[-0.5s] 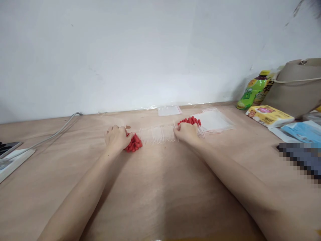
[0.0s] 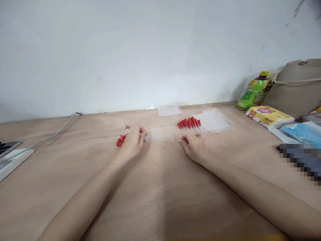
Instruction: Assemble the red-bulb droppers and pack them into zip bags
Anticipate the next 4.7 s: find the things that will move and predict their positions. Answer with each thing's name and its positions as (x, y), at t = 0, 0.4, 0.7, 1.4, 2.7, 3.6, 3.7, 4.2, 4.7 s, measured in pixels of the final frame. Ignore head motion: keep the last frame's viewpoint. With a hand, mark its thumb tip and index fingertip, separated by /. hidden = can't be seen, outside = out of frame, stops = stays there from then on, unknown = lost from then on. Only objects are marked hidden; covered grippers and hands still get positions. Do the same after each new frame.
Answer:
red rubber bulb: hidden (159, 145) (159, 147) (161, 149) (160, 150) (187, 123) (187, 124) hidden hidden
clear glass dropper tube: (179, 139) (171, 144) (169, 147) (170, 148) (169, 149) (192, 130) (192, 131) hidden hidden
right hand: (181, 140)/(183, 141) (178, 146)/(175, 145) (176, 149)/(172, 149) (175, 147)/(174, 150) (172, 148)/(174, 152) (192, 124)/(191, 125) (191, 125)/(191, 126) (179, 131)/(181, 133) (180, 131)/(182, 133)

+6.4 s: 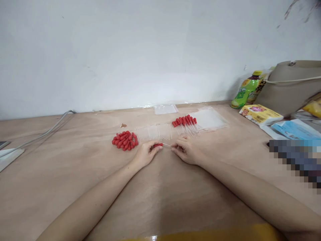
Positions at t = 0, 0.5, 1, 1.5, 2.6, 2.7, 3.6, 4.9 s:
red rubber bulb: (158, 145) (159, 149) (158, 149) (158, 149) (180, 122) hidden hidden hidden
clear glass dropper tube: (169, 146) (169, 148) (168, 147) (167, 148) (184, 129) hidden hidden hidden
clear glass dropper tube: hidden hidden hidden hidden hidden hidden (182, 133) (168, 146)
left hand: (161, 147)/(162, 145) (162, 150)/(164, 151) (163, 150)/(164, 150) (162, 151)/(163, 150) (159, 147)/(160, 147) (159, 147)/(160, 147) (137, 139)/(133, 143) (161, 148)/(161, 145)
right hand: (173, 149)/(173, 150) (173, 148)/(171, 149) (172, 146)/(170, 148) (169, 148)/(170, 152) (184, 124)/(184, 128) (178, 126)/(179, 130) (184, 134)/(186, 135) (172, 149)/(171, 149)

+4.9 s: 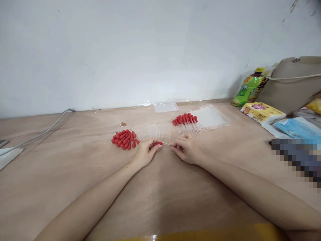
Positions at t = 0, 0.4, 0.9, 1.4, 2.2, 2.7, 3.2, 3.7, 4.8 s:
red rubber bulb: (158, 143) (160, 150) (159, 149) (159, 148) (177, 120) hidden hidden hidden hidden
clear glass dropper tube: (169, 145) (169, 148) (169, 148) (167, 147) (180, 126) hidden hidden hidden hidden
red rubber bulb: (137, 141) (137, 141) (137, 141) (137, 141) (137, 141) (137, 141) (137, 141) hidden (156, 142)
left hand: (161, 146)/(161, 144) (162, 150)/(164, 151) (163, 151)/(164, 149) (162, 149)/(164, 147) (161, 148)/(162, 147) (161, 148)/(162, 148) (161, 148)/(162, 147) (141, 141)/(137, 140) (158, 143)/(160, 143)
right hand: (172, 148)/(171, 148) (173, 148)/(170, 148) (171, 146)/(170, 149) (169, 147)/(170, 151) (178, 124)/(181, 128) (177, 124)/(180, 129) (170, 127)/(172, 130) (168, 129)/(171, 131) (173, 145)/(171, 144)

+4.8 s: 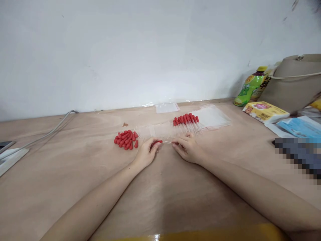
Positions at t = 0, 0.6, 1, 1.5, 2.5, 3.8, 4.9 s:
red rubber bulb: (158, 142) (162, 148) (161, 151) (160, 152) (200, 123) hidden hidden
clear glass dropper tube: (170, 143) (170, 148) (170, 149) (170, 150) hidden hidden hidden
left hand: (160, 143)/(161, 143) (164, 150)/(165, 150) (165, 152)/(166, 151) (164, 153)/(165, 151) (163, 148)/(164, 145) (136, 143)/(133, 146) (162, 144)/(163, 145)
right hand: (175, 145)/(173, 144) (175, 147)/(171, 148) (175, 148)/(173, 150) (171, 149)/(173, 153) (196, 122)/(196, 121) (176, 129)/(177, 132) (174, 147)/(172, 146)

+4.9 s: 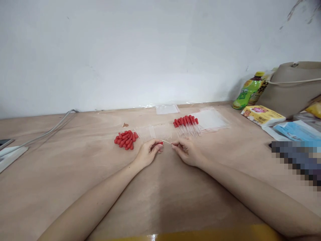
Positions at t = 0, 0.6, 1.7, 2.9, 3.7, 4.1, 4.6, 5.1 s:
red rubber bulb: (159, 143) (161, 148) (179, 120) hidden hidden hidden hidden hidden
clear glass dropper tube: (169, 143) (169, 147) (185, 126) hidden hidden hidden hidden hidden
red rubber bulb: hidden hidden hidden hidden (154, 136) (161, 149) (159, 143) (161, 147)
clear glass dropper tube: hidden hidden hidden hidden (178, 135) (172, 141) (170, 143) (169, 147)
left hand: (161, 145)/(162, 146) (163, 151)/(165, 151) (161, 149)/(162, 145) (140, 135)/(136, 135) (149, 139)/(149, 138) (164, 151)/(162, 147) (161, 144)/(162, 144) (163, 148)/(165, 149)
right hand: (173, 148)/(171, 147) (176, 146)/(172, 148) (184, 125)/(184, 126) (173, 130)/(175, 133) (181, 138)/(181, 137) (178, 143)/(173, 141) (175, 146)/(171, 144) (175, 148)/(171, 148)

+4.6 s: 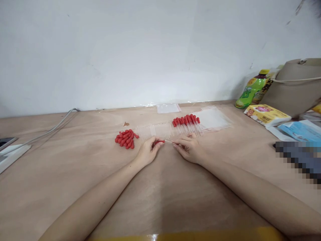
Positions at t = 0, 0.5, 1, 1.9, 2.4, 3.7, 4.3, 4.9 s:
red rubber bulb: (160, 142) (162, 146) (161, 149) (183, 120) hidden hidden hidden hidden
clear glass dropper tube: (171, 143) (170, 147) (171, 148) (188, 126) hidden hidden hidden hidden
red rubber bulb: (136, 136) (136, 136) (136, 136) (136, 136) (136, 136) (160, 144) (159, 141) (161, 148)
clear glass dropper tube: hidden hidden hidden hidden hidden (179, 135) (170, 142) (170, 147)
left hand: (162, 143)/(163, 143) (164, 148)/(166, 149) (165, 152)/(166, 151) (162, 148)/(163, 144) (162, 149)/(163, 147) (156, 147)/(162, 142) (161, 143)/(162, 143) (163, 149)/(165, 149)
right hand: (176, 145)/(173, 144) (176, 147)/(172, 148) (175, 148)/(173, 150) (182, 126)/(185, 132) (177, 125)/(180, 130) (184, 138)/(181, 137) (177, 144)/(174, 144) (176, 147)/(172, 148)

